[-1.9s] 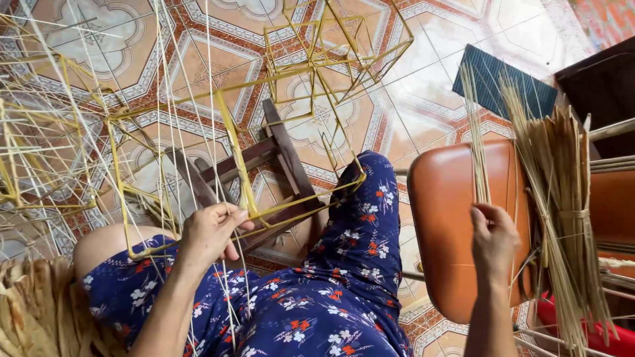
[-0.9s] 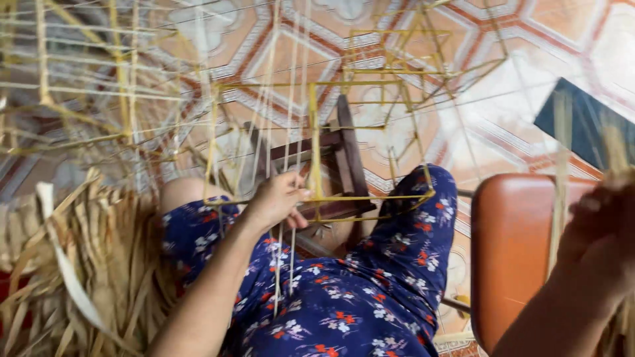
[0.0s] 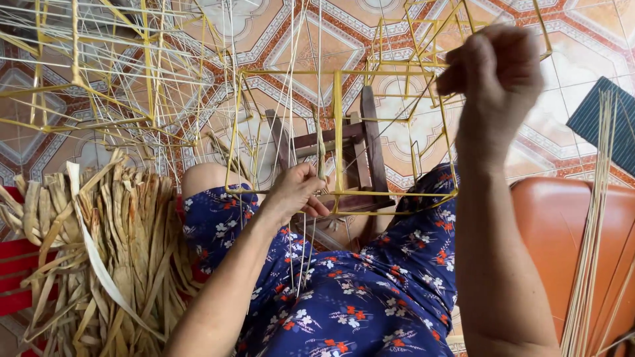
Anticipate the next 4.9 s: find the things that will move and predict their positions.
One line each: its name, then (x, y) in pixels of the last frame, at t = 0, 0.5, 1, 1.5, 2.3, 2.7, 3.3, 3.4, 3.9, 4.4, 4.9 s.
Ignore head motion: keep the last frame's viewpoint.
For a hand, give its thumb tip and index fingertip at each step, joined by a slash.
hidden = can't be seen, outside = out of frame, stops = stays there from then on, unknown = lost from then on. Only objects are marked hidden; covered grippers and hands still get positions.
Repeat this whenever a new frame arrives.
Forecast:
short dried fiber strip: (321, 154) (320, 144) (318, 143) (315, 144) (323, 196) (326, 200) (327, 177) (329, 176) (335, 208) (342, 180) (332, 173)
thin pale reed stick: (397, 119) (353, 105) (328, 94) (326, 130) (316, 137) (321, 136) (331, 137) (331, 137) (334, 140) (318, 137) (329, 142)
left hand: (324, 180)/(321, 184) (322, 179)/(322, 180) (320, 178)/(321, 179) (319, 176)/(321, 177) (320, 180)/(324, 181) (325, 183)/(327, 185) (334, 197)/(336, 180) (333, 197)/(333, 186) (332, 199)/(329, 201) (332, 197)/(334, 189) (335, 197)/(334, 188)
right hand: (478, 36)/(477, 48) (408, 47)/(408, 54) (355, 77)/(355, 82) (324, 132)/(328, 136) (324, 220)/(329, 199) (334, 208)/(330, 210) (334, 163)/(328, 170) (336, 160)/(330, 173) (339, 219)/(335, 221) (354, 175)/(346, 183) (341, 158)/(332, 165)

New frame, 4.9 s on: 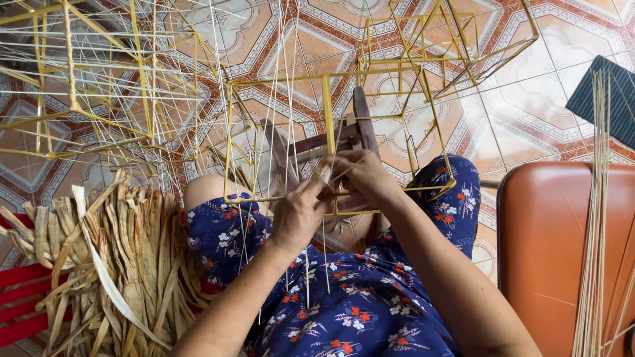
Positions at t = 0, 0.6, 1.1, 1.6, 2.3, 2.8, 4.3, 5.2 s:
short dried fiber strip: (326, 175) (339, 202) (352, 182) (346, 192) (349, 171) (349, 205) (330, 173) (337, 171)
thin pale reed stick: (321, 144) (306, 143) (320, 134) (319, 136) (315, 134) (312, 131) (299, 121) (309, 132)
thin pale reed stick: hidden hidden hidden hidden hidden hidden (619, 250) (357, 118)
left hand: (331, 198)/(329, 190) (328, 187)/(327, 196) (338, 195)/(337, 185) (340, 200)/(339, 192) (344, 195)/(335, 194) (337, 201)/(342, 195) (333, 190)/(330, 193) (338, 188)/(338, 186)
right hand: (334, 159)/(326, 167) (345, 207)/(342, 218) (365, 187)/(351, 190) (356, 202)/(358, 178) (385, 193)/(366, 197) (357, 210)/(352, 211) outside (418, 92)/(418, 93)

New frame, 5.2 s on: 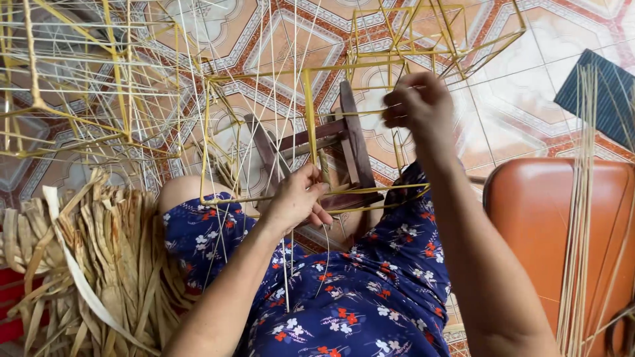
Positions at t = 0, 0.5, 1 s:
thin pale reed stick: (342, 114) (327, 170) (338, 137)
left hand: (325, 185)/(325, 184) (323, 183)/(323, 180) (324, 184)/(316, 161)
right hand: (403, 87)/(402, 88) (332, 139)/(333, 140) (357, 180)/(354, 181)

